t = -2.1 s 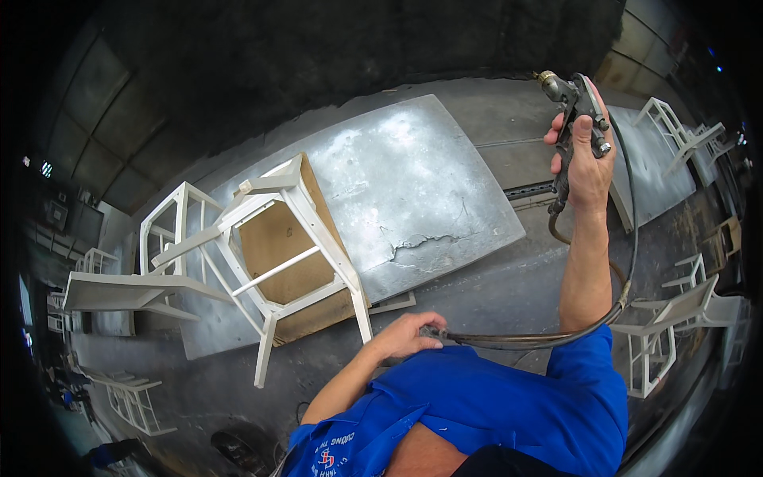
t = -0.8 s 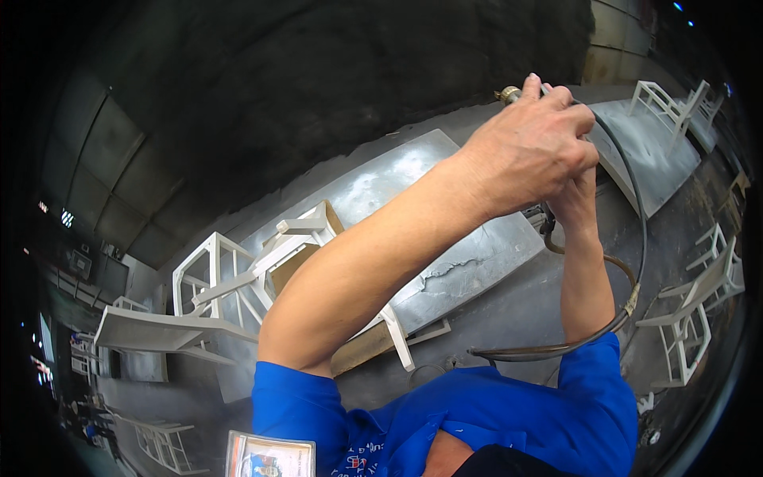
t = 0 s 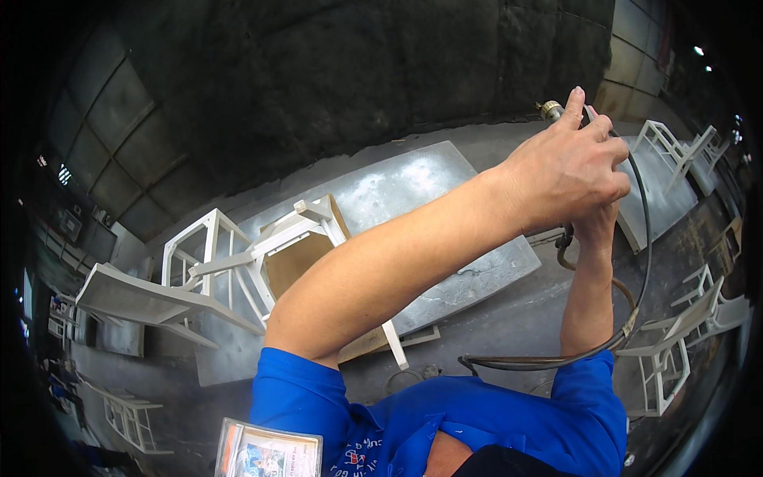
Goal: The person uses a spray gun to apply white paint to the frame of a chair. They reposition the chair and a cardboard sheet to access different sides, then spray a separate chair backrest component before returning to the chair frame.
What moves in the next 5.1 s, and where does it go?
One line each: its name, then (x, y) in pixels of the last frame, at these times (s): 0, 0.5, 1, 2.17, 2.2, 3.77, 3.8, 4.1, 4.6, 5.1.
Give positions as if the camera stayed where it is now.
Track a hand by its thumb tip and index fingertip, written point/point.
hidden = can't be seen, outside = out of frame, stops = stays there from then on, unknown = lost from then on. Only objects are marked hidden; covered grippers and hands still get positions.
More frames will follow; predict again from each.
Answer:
metal spray gun: (565, 117) (594, 139) (594, 144) (597, 126) (595, 125) (586, 86) (586, 85) (583, 82) stops
spray gun hoses: (572, 359) (564, 373) (539, 416) (596, 319) (599, 317) (594, 297) (593, 297) (588, 307) stops
left hand: (594, 187)/(607, 181) (478, 384)/(490, 364) (459, 397)/(464, 389) (504, 327)/(513, 301) (507, 310)/(517, 283) (538, 306)/(543, 287) (526, 316)/(532, 299) (485, 345)/(489, 337) (479, 344)/(481, 337) (476, 346)/(477, 340)
right hand: (561, 159)/(583, 123) (603, 152)/(598, 120) (597, 154)/(599, 119) (598, 128)/(592, 103) (597, 127)/(591, 102) (592, 90)/(587, 69) (591, 89)/(586, 68) (589, 89)/(584, 69) (590, 85)/(584, 69) (588, 82)/(585, 66)

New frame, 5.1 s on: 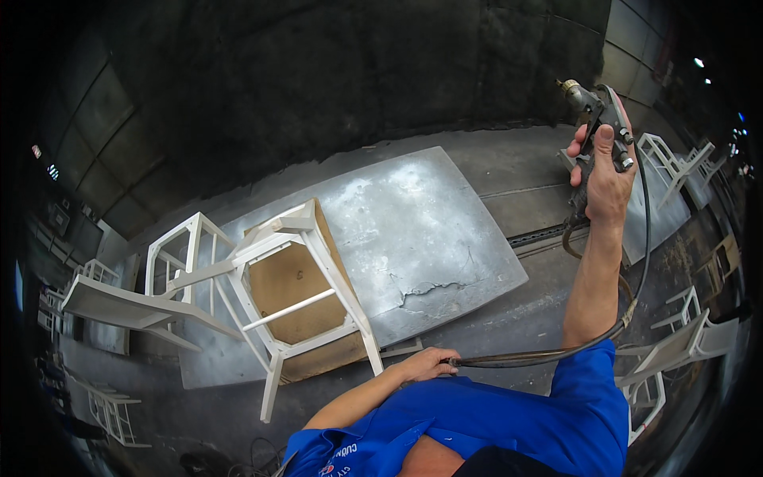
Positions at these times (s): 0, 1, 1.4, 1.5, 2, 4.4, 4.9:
metal spray gun: (600, 113) (505, 233) (466, 296) (453, 305) (396, 299) (476, 68) (463, 66)
spray gun hoses: (566, 353) (539, 388) (530, 403) (526, 398) (500, 365) (516, 386) (498, 399)
left hand: (456, 370)/(458, 363) (431, 392)/(435, 384) (417, 404)/(426, 394) (416, 406)/(424, 396) (407, 409)/(411, 397) unknown
right hand: (604, 121)/(601, 97) (502, 236)/(507, 212) (458, 300)/(460, 282) (446, 309)/(447, 292) (390, 305)/(383, 288) outside outside

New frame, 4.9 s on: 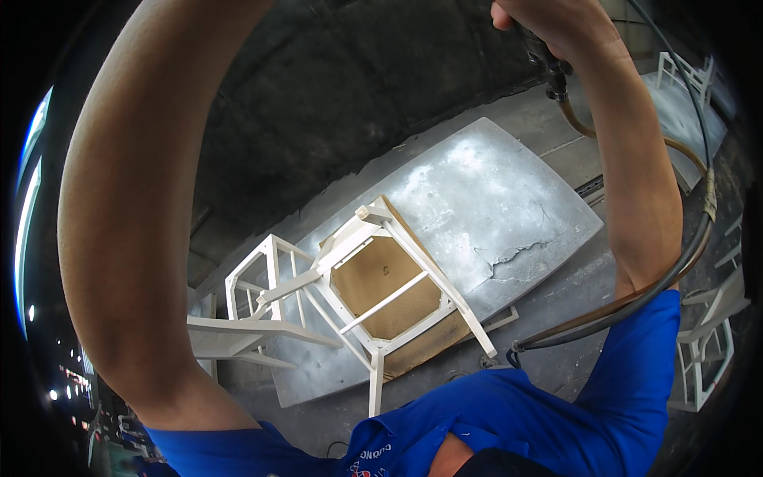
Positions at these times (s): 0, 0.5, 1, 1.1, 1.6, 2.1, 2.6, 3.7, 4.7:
metal spray gun: (540, 42) (565, 43) (572, 240) (570, 240) (532, 279) (496, 232) (511, 264) (514, 288) (353, 308)
spray gun hoses: (632, 305) (613, 361) (622, 402) (642, 377) (651, 315) (629, 290) (637, 298) (655, 320) (471, 456)
right hand: outside outside (571, 251)/(571, 215) (569, 250)/(565, 219) (529, 289)/(517, 270) (493, 242)/(479, 223) (509, 273)/(498, 259) (514, 301)/(498, 280) (347, 319)/(345, 291)

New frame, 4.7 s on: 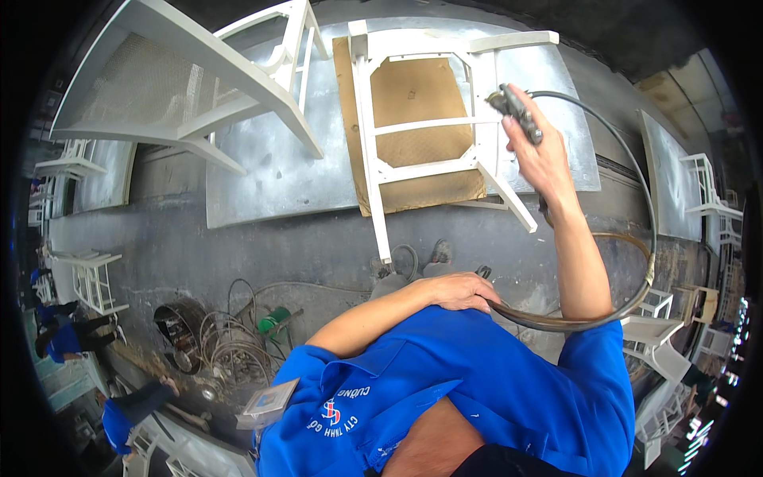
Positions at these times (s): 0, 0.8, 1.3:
metal spray gun: (516, 112) (530, 84) (481, 215)
spray gun hoses: (596, 322) (570, 301) (534, 354)
left hand: (488, 312)/(499, 303) (461, 300)/(469, 292) (448, 325)/(455, 321)
right hand: (504, 119)/(508, 89) (516, 83)/(528, 63) (471, 219)/(479, 195)

